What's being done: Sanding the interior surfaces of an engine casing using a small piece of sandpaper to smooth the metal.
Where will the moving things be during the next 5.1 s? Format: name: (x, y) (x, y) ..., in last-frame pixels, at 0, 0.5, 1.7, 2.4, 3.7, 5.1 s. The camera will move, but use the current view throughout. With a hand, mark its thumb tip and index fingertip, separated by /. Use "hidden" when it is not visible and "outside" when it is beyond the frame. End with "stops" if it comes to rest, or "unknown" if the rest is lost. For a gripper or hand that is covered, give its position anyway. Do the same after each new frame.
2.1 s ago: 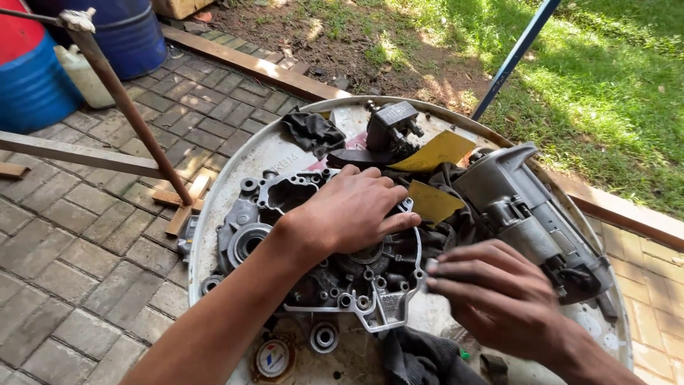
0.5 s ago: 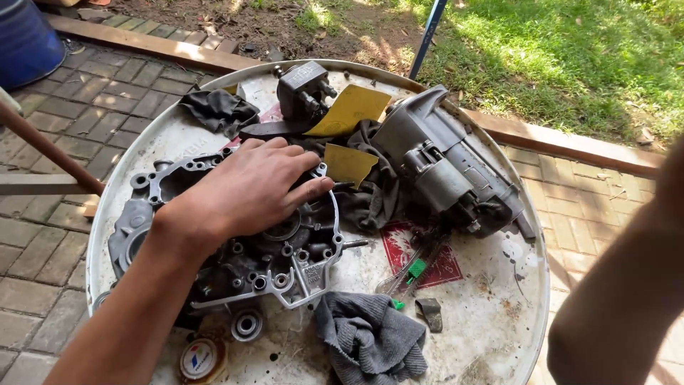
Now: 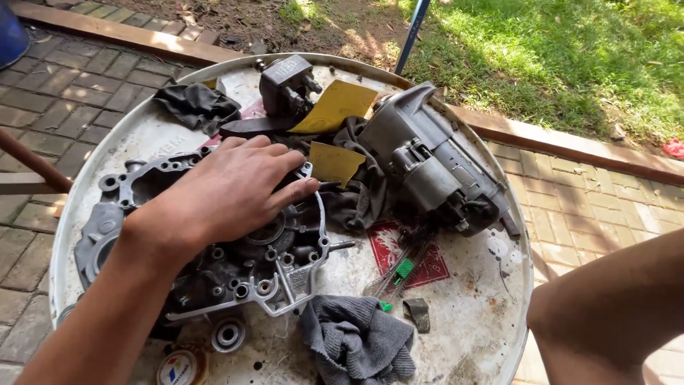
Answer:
small folded piece of sandpaper: hidden hidden (324, 266) (314, 283) (317, 269) (332, 231)

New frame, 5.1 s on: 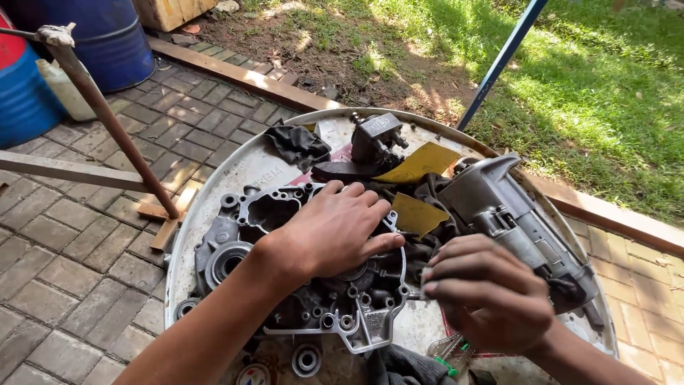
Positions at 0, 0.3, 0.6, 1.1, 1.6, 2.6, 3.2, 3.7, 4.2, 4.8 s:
small folded piece of sandpaper: (425, 280) (412, 292) (407, 290) (415, 297) (406, 285) (403, 286) (397, 283) (379, 321) (394, 296) (405, 298)
left hand: (405, 243)/(385, 213) (403, 242)/(384, 214) (404, 242)/(382, 216) (405, 242)/(386, 212) (406, 242)/(381, 220) (404, 243)/(387, 213) (403, 235)/(383, 219) (400, 236)/(377, 235) (403, 235)/(377, 236) (403, 234)/(385, 225)
right hand: (435, 298)/(423, 291) (420, 301)/(411, 295) (413, 323)/(405, 306) (414, 322)/(405, 312) (405, 319)/(399, 306) (408, 313)/(397, 301) (404, 309)/(391, 302) (401, 344)/(379, 326) (404, 311)/(392, 308) (412, 305)/(398, 305)

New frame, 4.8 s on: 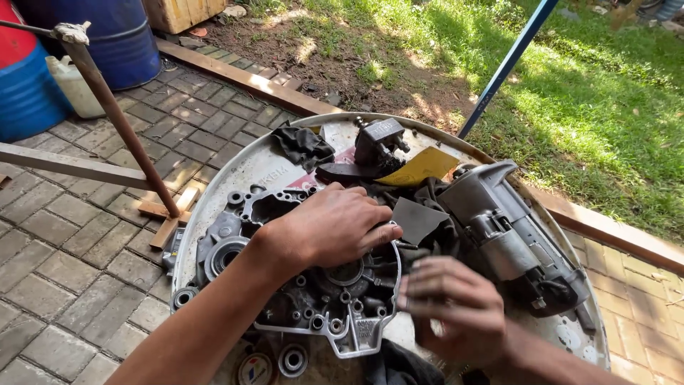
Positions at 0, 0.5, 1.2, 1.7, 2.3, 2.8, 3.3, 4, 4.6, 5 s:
small folded piece of sandpaper: (403, 293) (404, 263) (394, 301) (401, 279) (393, 272) (388, 261) (389, 269) (387, 290) (391, 289) (404, 270)
right hand: (410, 300)/(397, 299) (404, 284)/(396, 279) (402, 313)/(388, 306) (402, 292)/(393, 287) (401, 284)/(389, 280) (401, 278)/(385, 278) (400, 283)/(389, 281) (406, 308)/(392, 294) (406, 309)/(395, 287) (404, 285)/(399, 274)

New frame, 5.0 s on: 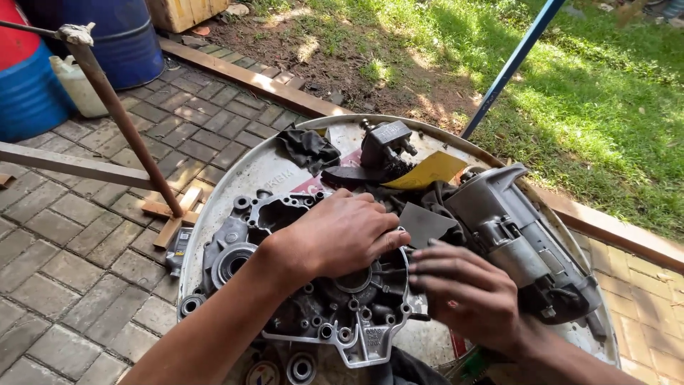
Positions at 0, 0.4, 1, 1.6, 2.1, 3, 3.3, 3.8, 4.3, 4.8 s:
small folded piece of sandpaper: (414, 278) (406, 265) (401, 262) (411, 269) (413, 271) (423, 274) (412, 269) (405, 283) (410, 277) (420, 272)
left hand: (411, 241)/(392, 237) (410, 240)/(395, 234) (410, 239)/(393, 236) (410, 241)/(393, 233) (411, 241)/(396, 233) (407, 234)/(379, 246) (398, 235)/(375, 245) (396, 232)/(373, 243) (396, 233)/(373, 245) (400, 232)/(370, 250)
right hand: (413, 293)/(408, 283) (408, 285)/(402, 275) (411, 292)/(399, 274) (410, 281)/(404, 277) (413, 284)/(409, 281) (427, 283)/(421, 277) (417, 273)/(388, 238) (396, 272)/(384, 266) (404, 266)/(389, 262) (418, 261)/(414, 262)

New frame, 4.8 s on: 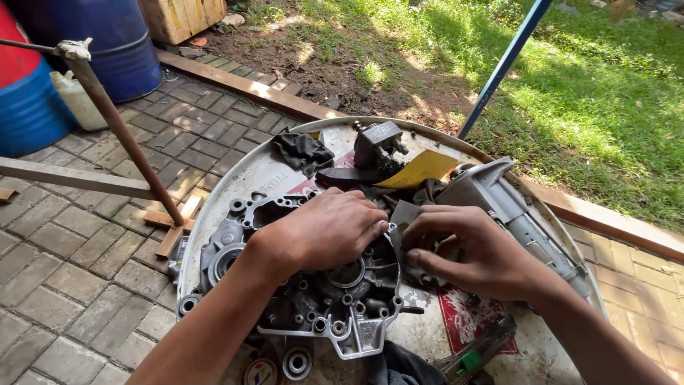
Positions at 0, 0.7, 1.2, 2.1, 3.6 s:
small folded piece of sandpaper: (411, 265) (399, 256) (402, 260) (404, 261) (392, 253)
right hand: (408, 254)/(406, 256) (401, 260)/(389, 250) (395, 266)/(402, 266) (394, 270)/(402, 265) (388, 258)/(397, 239)

